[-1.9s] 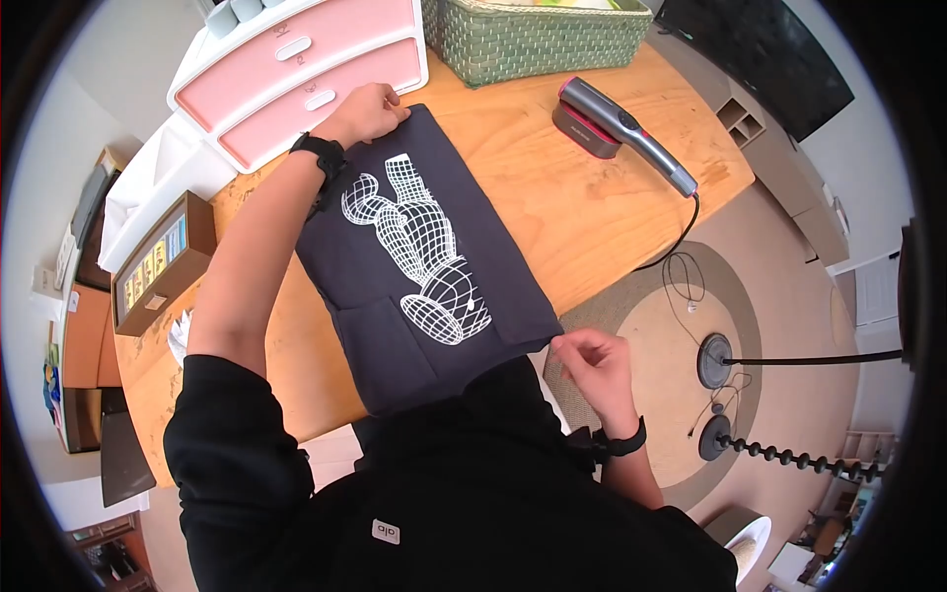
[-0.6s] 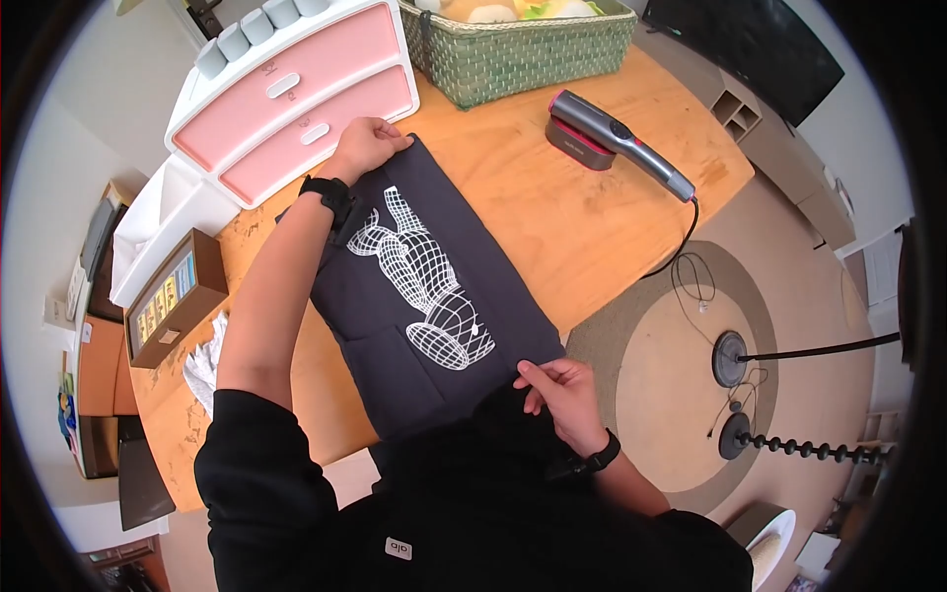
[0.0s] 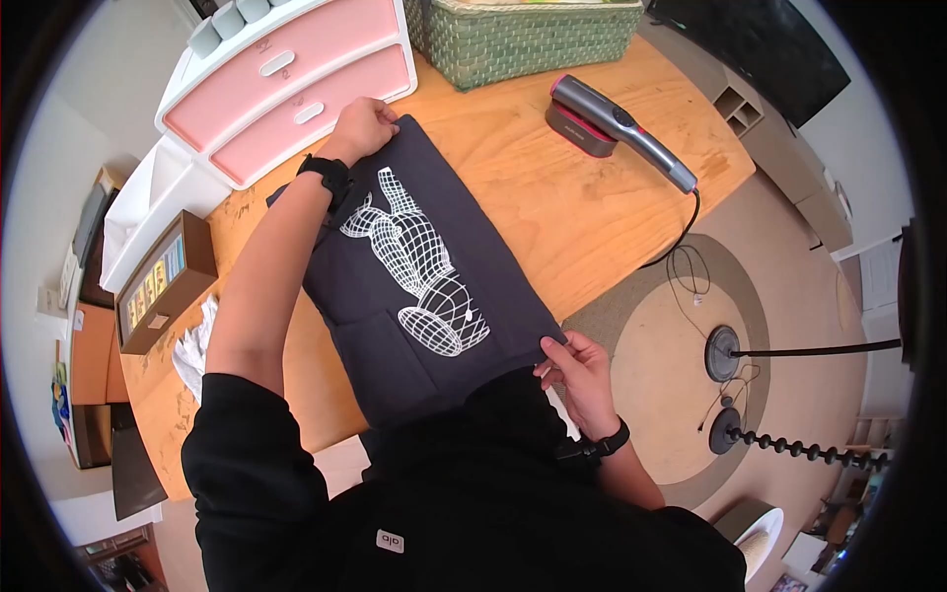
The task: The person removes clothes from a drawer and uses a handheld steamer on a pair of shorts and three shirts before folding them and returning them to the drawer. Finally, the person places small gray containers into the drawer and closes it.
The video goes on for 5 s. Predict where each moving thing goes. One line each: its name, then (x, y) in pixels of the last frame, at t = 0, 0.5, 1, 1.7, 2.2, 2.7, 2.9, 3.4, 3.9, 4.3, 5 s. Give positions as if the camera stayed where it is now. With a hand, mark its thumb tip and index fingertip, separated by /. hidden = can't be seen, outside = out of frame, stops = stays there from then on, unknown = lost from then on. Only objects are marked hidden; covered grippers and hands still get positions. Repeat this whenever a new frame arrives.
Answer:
dark navy printed T-shirt: (422, 269) (418, 260) (411, 259) (402, 256) (426, 262) (436, 255) (435, 256) (437, 256) (436, 254) stops
left hand: (394, 131)/(390, 122) (384, 115)/(391, 111) (282, 173)/(262, 183) (281, 198)/(272, 207) (305, 132)/(299, 144) (336, 139)/(320, 133) (338, 149)/(329, 143) (336, 150)/(337, 146) (339, 143)/(339, 142) stops
right hand: (547, 335)/(546, 349) (555, 320)/(554, 335) (431, 419)/(439, 406) (375, 414)/(384, 410) (433, 370)/(437, 370) (459, 362)/(467, 358) (466, 359)/(474, 352) (455, 367)/(463, 365) (465, 354)/(471, 362) (468, 355)/(475, 362) (468, 355)/(480, 363)

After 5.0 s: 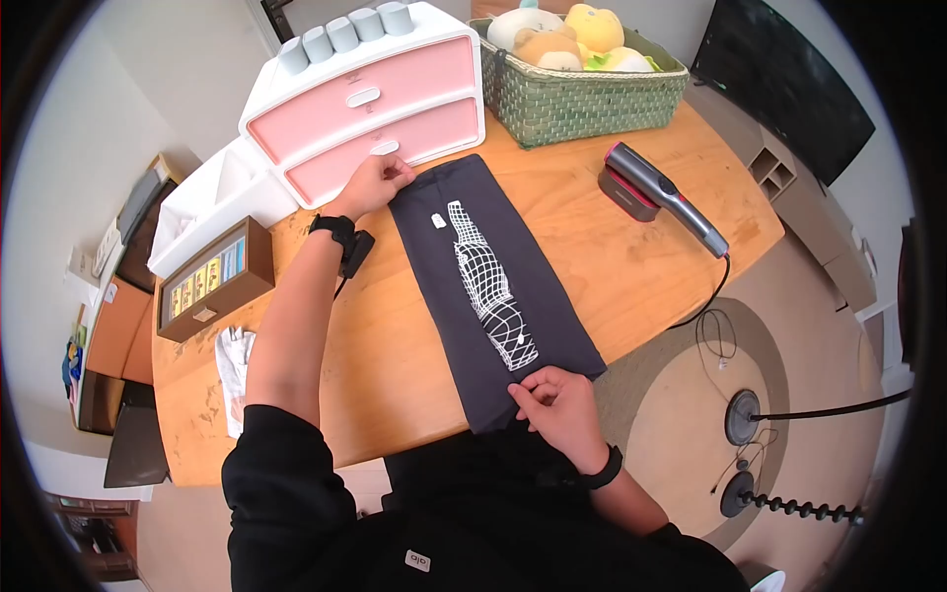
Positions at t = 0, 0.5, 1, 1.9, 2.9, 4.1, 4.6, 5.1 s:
dark navy printed T-shirt: (493, 289) (495, 288) (488, 286) (490, 312) (472, 257) (464, 260) stops
left hand: (412, 177)/(407, 181) (405, 184)/(394, 178) (469, 434)/(493, 401) (466, 439)/(485, 414) (414, 207)/(425, 218) (399, 238)/(394, 258) (417, 295)/(406, 298) (417, 286)/(404, 286)
right hand: (513, 388)/(522, 396) (530, 384)/(542, 388) (590, 362)/(608, 364) (598, 395)/(571, 383) (495, 188)/(488, 197) (496, 188)/(514, 202) (503, 220)/(522, 226) (502, 242)/(531, 242)

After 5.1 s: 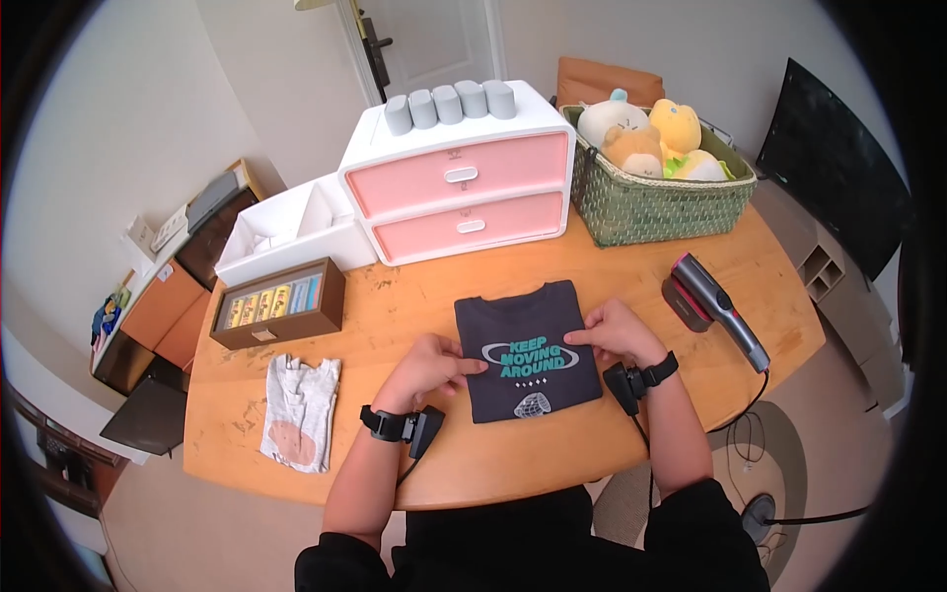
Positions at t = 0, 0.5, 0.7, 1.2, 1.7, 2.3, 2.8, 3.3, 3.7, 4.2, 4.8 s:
dark navy printed T-shirt: (527, 354) (515, 370) (501, 401) (493, 406) (489, 408) (489, 409) (498, 406) (498, 401) (494, 364) (502, 221) (510, 222)
lower pink drawer: (471, 228) (471, 228) (471, 228) (463, 227) (461, 261) (449, 295) stops
left hand: (482, 366)/(470, 363) (467, 377)/(457, 380) (446, 394)/(426, 402) (439, 351)/(422, 366) (437, 350)/(418, 367) (443, 355)/(423, 367) (446, 365)/(428, 365) (455, 365)/(441, 354) (440, 379)/(440, 344) (428, 186)/(416, 169) (435, 185)/(430, 175)
right hand: (567, 339)/(593, 343) (552, 351)/(560, 343) (548, 380)/(561, 376) (470, 219)/(472, 232) (483, 260)/(480, 263) (490, 302)/(486, 311) (541, 337)/(563, 331) (538, 351)/(541, 344) (586, 355)/(579, 315) (617, 153)/(611, 131) (595, 165)/(589, 150)

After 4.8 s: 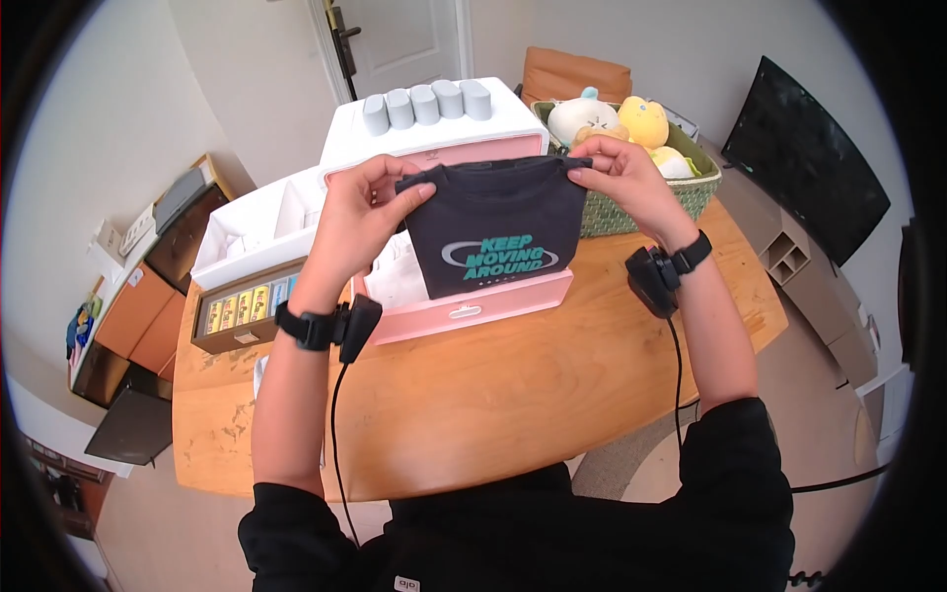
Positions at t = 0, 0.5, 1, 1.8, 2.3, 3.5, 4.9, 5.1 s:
light gray sleeveless shirt: (260, 373) (260, 373) (260, 373) (260, 373) (260, 373) (260, 373) (283, 409) (279, 409)
left hand: (422, 193)/(416, 183) (431, 199)/(424, 191) (431, 215)/(416, 207) (474, 274)/(466, 228) (436, 297)/(459, 230) (413, 375)/(400, 362) (282, 372)/(279, 370) (280, 374)/(278, 368)
right hand: (572, 174)/(566, 159) (525, 184)/(530, 174) (520, 201)/(536, 189) (497, 249)/(503, 209) (543, 268)/(523, 233) (523, 338)/(527, 320) (320, 377)/(332, 360) (331, 382)/(342, 372)

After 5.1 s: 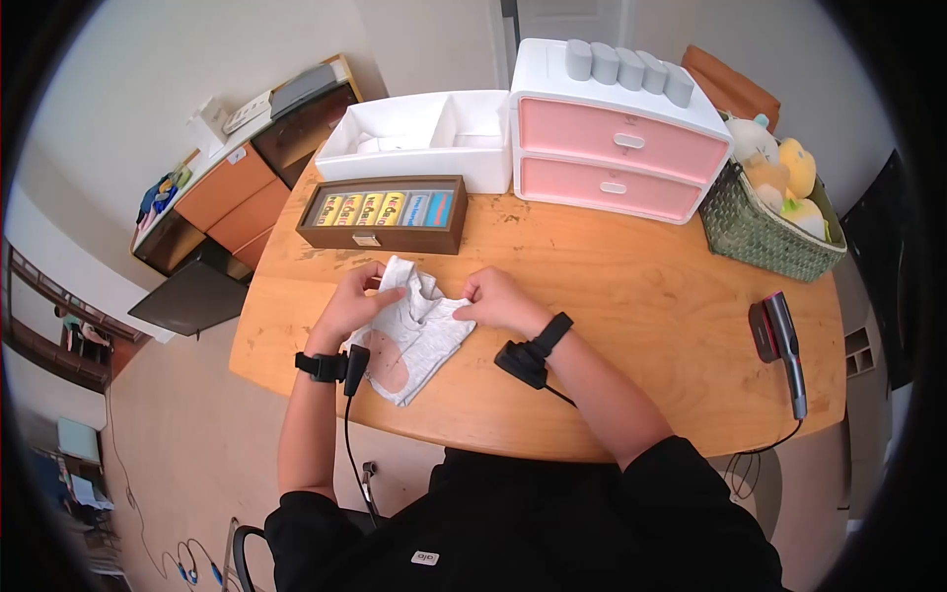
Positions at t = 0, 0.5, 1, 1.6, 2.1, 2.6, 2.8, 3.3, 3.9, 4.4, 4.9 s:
light gray sleeveless shirt: (410, 333) (524, 323) (789, 520) (742, 245) (587, 352) (578, 354) (587, 335) (601, 315) (610, 336) (596, 321) (609, 302)
left hand: (403, 291)/(399, 284) (443, 333)/(423, 321) (530, 461)/(486, 429) (590, 189)/(609, 167) (520, 473)/(526, 454) (534, 313)/(521, 263) (538, 310)/(512, 263) (509, 348)/(511, 295) (531, 403)/(500, 354) (551, 282)/(530, 234) (498, 414)/(512, 393)
right hand: (455, 314)/(469, 307) (608, 341)/(615, 324) (751, 412)/(769, 390) (775, 217)/(783, 207) (646, 447)/(653, 442) (650, 299)/(658, 298) (653, 248)/(660, 248) (597, 459)/(583, 427) (696, 398)/(694, 377) (650, 328)/(676, 281) (678, 407)/(680, 380)

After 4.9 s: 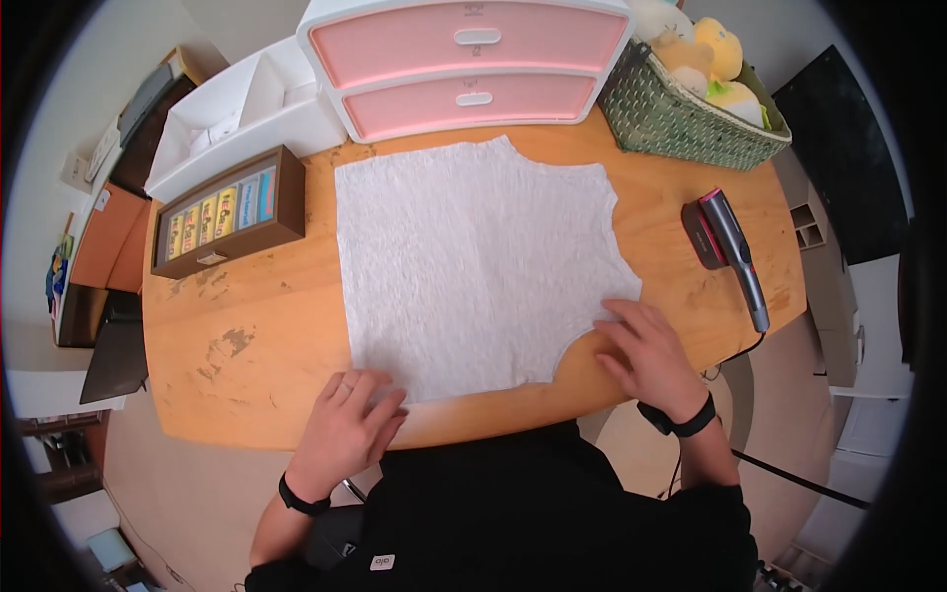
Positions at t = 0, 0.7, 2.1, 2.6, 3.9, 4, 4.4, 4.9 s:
light gray sleeveless shirt: (476, 269) (482, 309) (480, 300) (476, 297) (508, 298) stops
left hand: (394, 419)/(398, 395) (382, 453)/(385, 434) (367, 361)/(357, 325) (362, 346)/(350, 319) (389, 374)/(395, 335) (387, 376)/(390, 337) (365, 346)/(361, 317) (372, 369)/(353, 336)
right hand: (610, 357)/(606, 327) (542, 432)/(542, 418) (547, 329)/(552, 323) (542, 323)/(550, 322) (637, 361)/(645, 356) (638, 355)/(646, 356) (638, 351)/(648, 355) (641, 347)/(651, 354)

